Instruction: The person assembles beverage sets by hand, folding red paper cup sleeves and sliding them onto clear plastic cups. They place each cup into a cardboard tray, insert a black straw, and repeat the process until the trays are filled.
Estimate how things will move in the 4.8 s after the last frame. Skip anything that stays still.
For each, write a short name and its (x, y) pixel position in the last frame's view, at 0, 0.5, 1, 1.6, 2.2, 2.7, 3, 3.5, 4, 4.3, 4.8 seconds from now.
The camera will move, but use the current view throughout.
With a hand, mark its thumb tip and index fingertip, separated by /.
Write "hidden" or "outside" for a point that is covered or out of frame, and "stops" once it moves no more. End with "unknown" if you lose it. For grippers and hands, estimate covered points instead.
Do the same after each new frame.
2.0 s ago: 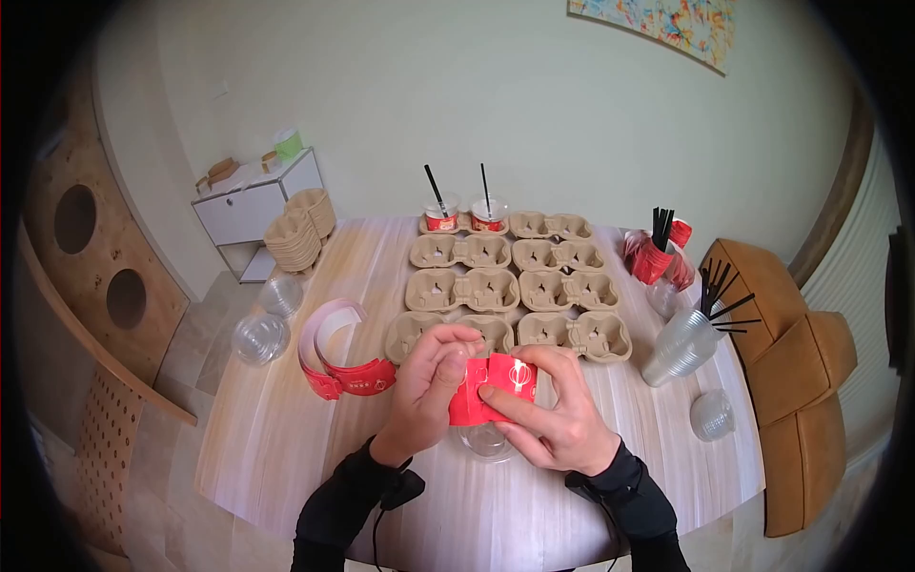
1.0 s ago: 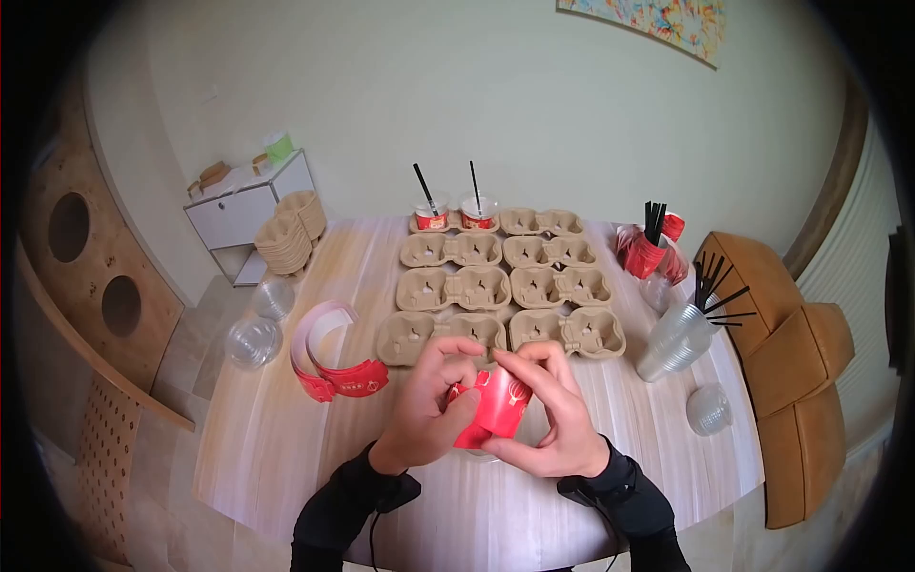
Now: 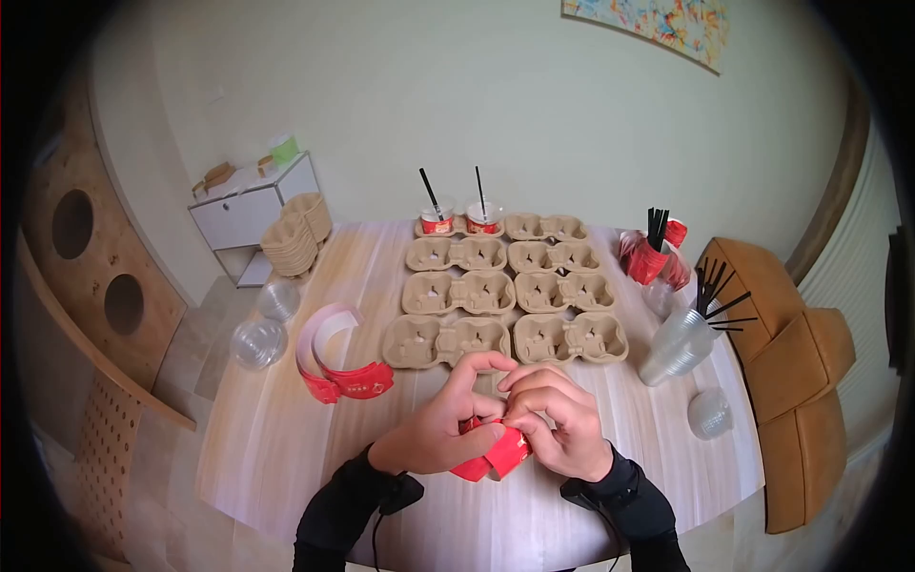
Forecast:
red paper cup sleeve: (492, 452) (477, 468) (482, 393) (493, 379) (496, 382) (497, 381) (497, 384) (512, 404) (505, 402) (508, 399) (507, 392)
left hand: (493, 429)/(507, 368) (486, 438)/(513, 373) (469, 373)/(460, 313) (454, 363)/(457, 306) (461, 374)/(460, 320) (463, 370)/(457, 317) (466, 372)/(458, 316) (490, 391)/(487, 336) (479, 389)/(489, 339) (481, 380)/(488, 333) (478, 378)/(472, 352)
right hand: (506, 419)/(513, 414) (518, 429)/(515, 416) (534, 445)/(522, 399) (517, 417)/(505, 383) (527, 419)/(508, 393) (527, 420)/(508, 394) (521, 422)/(504, 397) (504, 431)/(514, 396) (507, 430)/(498, 399) (506, 425)/(497, 397) (512, 430)/(506, 375)

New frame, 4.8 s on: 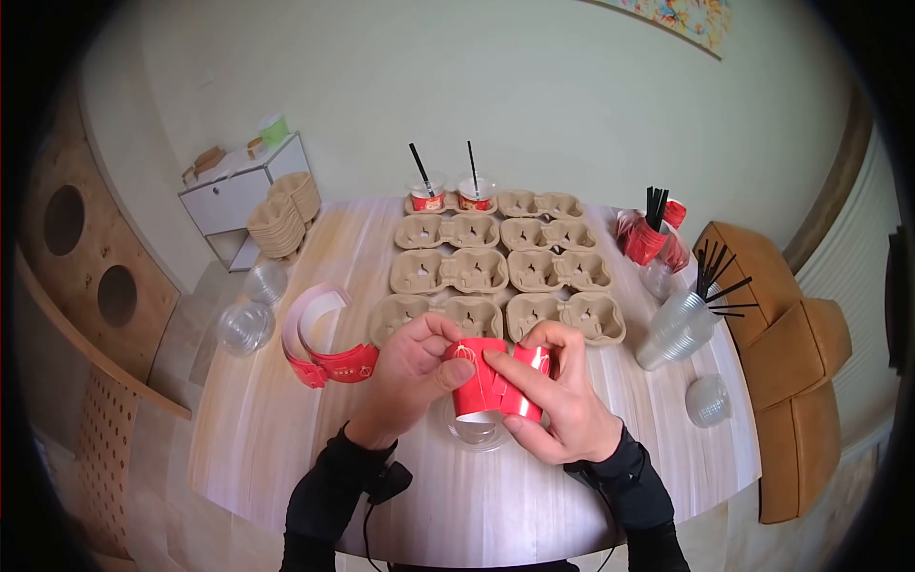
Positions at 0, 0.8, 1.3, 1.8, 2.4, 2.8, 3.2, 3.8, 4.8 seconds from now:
red paper cup sleeve: (496, 378) (490, 381) (489, 380) (492, 389) (485, 381) (496, 396) (493, 380) (505, 378) (507, 381)
left hand: (465, 362)/(459, 334) (468, 371)/(462, 346) (467, 370)/(461, 344) (471, 367)/(471, 346) (478, 375)/(471, 346) (489, 397)/(486, 360) (477, 378)/(482, 356) (486, 380)/(496, 349) (485, 388)/(486, 344)
right hand: (502, 419)/(495, 359) (497, 422)/(501, 384) (493, 423)/(492, 381) (485, 426)/(486, 389) (497, 426)/(499, 345) (508, 399)/(508, 376) (517, 390)/(521, 361) (515, 376)/(512, 340) (509, 393)/(505, 377)

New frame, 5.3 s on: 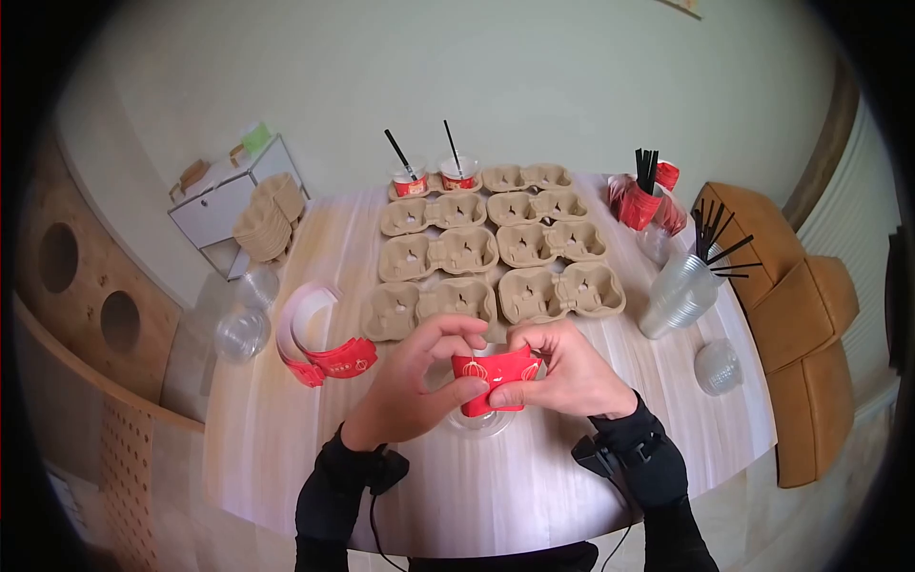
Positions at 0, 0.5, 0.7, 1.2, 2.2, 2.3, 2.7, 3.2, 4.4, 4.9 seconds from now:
red paper cup sleeve: (495, 379) (486, 379) (492, 385) (482, 388) (490, 346) (481, 355) (488, 250) (528, 285) (403, 304) (474, 345)
clear plastic cup with lid: (483, 419) (483, 419) (483, 419) (483, 419) (483, 419) (483, 419) (483, 419) (483, 419) (469, 401) (535, 335)
left hand: (480, 390)/(479, 329) (476, 386)/(475, 318) (479, 402)/(489, 337) (472, 394)/(471, 367) (466, 349)/(472, 293) (475, 365)/(474, 302) (404, 318)/(423, 280) (420, 319)/(428, 293) (425, 318)/(417, 278) (496, 373)/(478, 316)
right hand: (492, 397)/(513, 380) (487, 395)/(502, 379) (494, 402)/(508, 390) (496, 385)/(499, 379) (523, 337)/(507, 333) (510, 352)/(497, 341) (500, 332)/(493, 293) (544, 307)/(549, 256) (449, 438)/(449, 365) (533, 362)/(536, 252)

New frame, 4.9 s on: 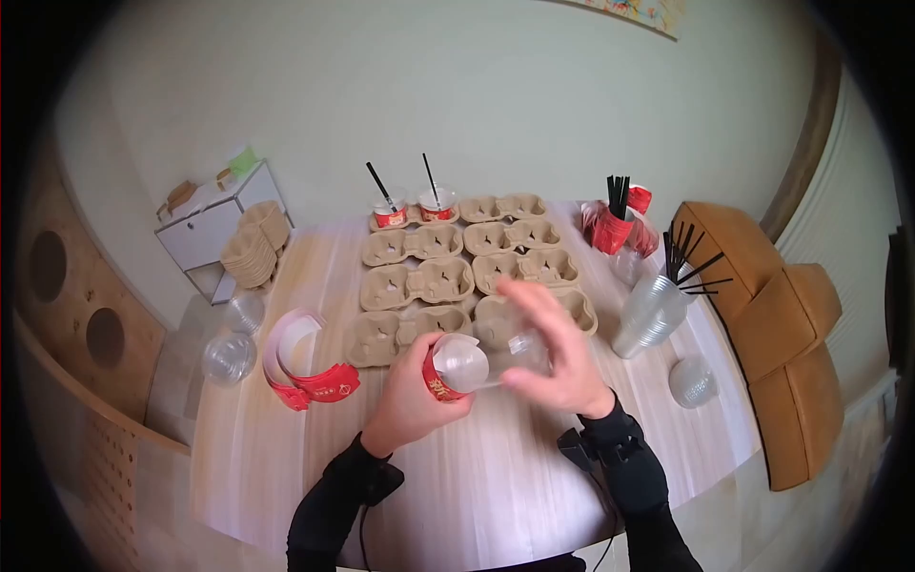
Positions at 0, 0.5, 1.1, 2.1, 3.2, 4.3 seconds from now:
red paper cup sleeve: (450, 369) (440, 375) (460, 392) (468, 402) (501, 217) (484, 209)
clear plastic cup with lid: (503, 357) (472, 374) (476, 372) (479, 383) (512, 209) (484, 200)
black straw: hidden hidden (669, 252) (545, 337) (547, 176) (487, 180)
left hand: (472, 394)/(454, 342) (488, 405)/(464, 346) (490, 418)/(477, 361) (501, 427)/(486, 358) (481, 396)/(459, 338) (488, 424)/(495, 392)
right hand: (503, 382)/(503, 282) (450, 400)/(463, 319) (665, 274)/(673, 258) (593, 294)/(582, 303) (505, 211)/(529, 190) (502, 216)/(504, 195)

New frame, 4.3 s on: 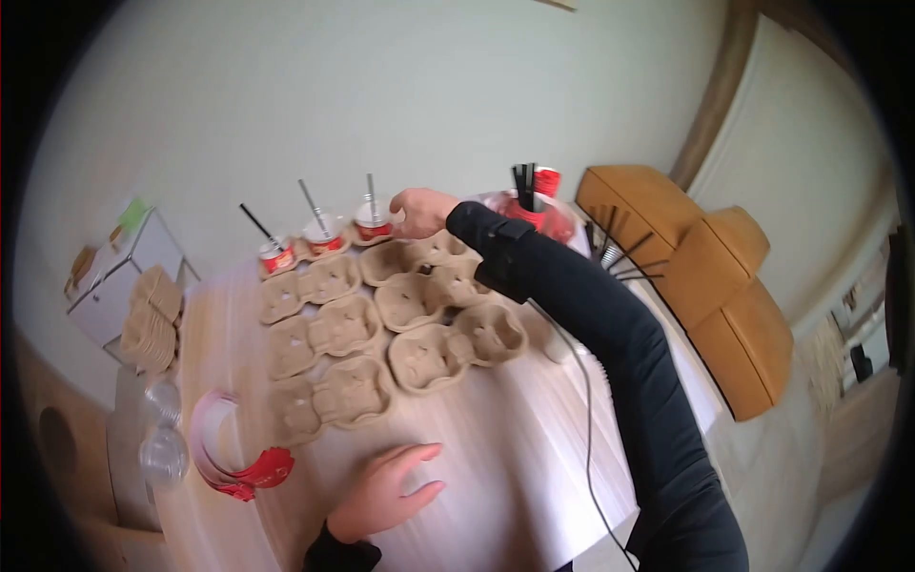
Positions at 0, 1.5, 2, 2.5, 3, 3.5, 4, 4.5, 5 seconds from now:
clear plastic cup: hidden (465, 483) (463, 488) (456, 502) (455, 487) (437, 473) (437, 477) (423, 471) (420, 516)
clear plastic lid: hidden (648, 369) (667, 347) (470, 502) (463, 480) (445, 467) (440, 470) (422, 463) (417, 510)
black straw: hidden hidden hidden hidden (695, 302) (644, 273) (498, 494) (425, 447) (407, 508)
left hand: (440, 486)/(437, 451) (482, 520)/(449, 448) (489, 524)/(454, 447) (486, 513)/(453, 460) (475, 509)/(439, 456) (466, 499)/(421, 439) (469, 509)/(427, 444) (441, 487)/(394, 422) (273, 480)/(264, 459)
right hand: (398, 239)/(397, 212) (639, 364)/(650, 326) (652, 358)/(670, 313) (473, 544)/(435, 470) (567, 443)/(587, 359) (667, 252)/(663, 275) (527, 426)/(518, 438) (422, 510)/(398, 425) (446, 546)/(377, 483)

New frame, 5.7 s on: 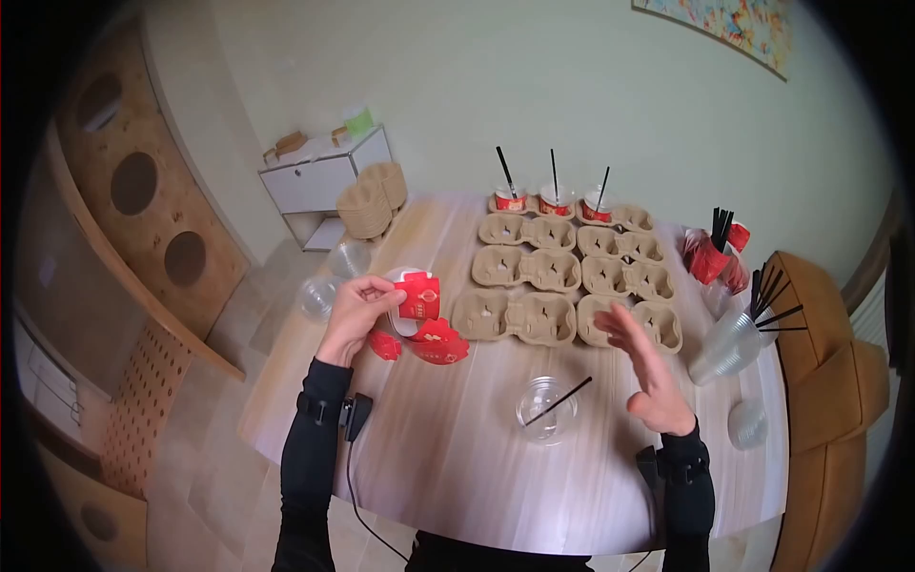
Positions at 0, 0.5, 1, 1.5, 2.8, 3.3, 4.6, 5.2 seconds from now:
clear plastic cup: (548, 410) (548, 410) (548, 410) (548, 410) (548, 410) (548, 410) (594, 315) (644, 196)
clear plastic lid: (548, 405) (548, 405) (548, 405) (548, 405) (548, 405) (548, 405) (604, 304) (649, 187)
black straw: (559, 400) (559, 400) (559, 400) (559, 400) (559, 400) (559, 400) (612, 288) (660, 178)
red paper cup sleeve: (416, 297) (594, 327) (596, 329) (573, 346) (574, 332) (500, 262) (571, 335) (637, 208)
left hand: (402, 291)/(398, 288) (580, 362)/(568, 337) (497, 275)/(510, 255) (549, 329)/(532, 340) (582, 343)/(547, 271) (474, 252)/(521, 250) (558, 305)/(572, 295) (566, 339)/(579, 326)
right hand: (630, 413)/(618, 302) (585, 379)/(614, 330) (641, 369)/(694, 293) (621, 356)/(635, 297) (572, 377)/(603, 315) (561, 444)/(559, 343) (584, 332)/(608, 280) (637, 199)/(657, 182)

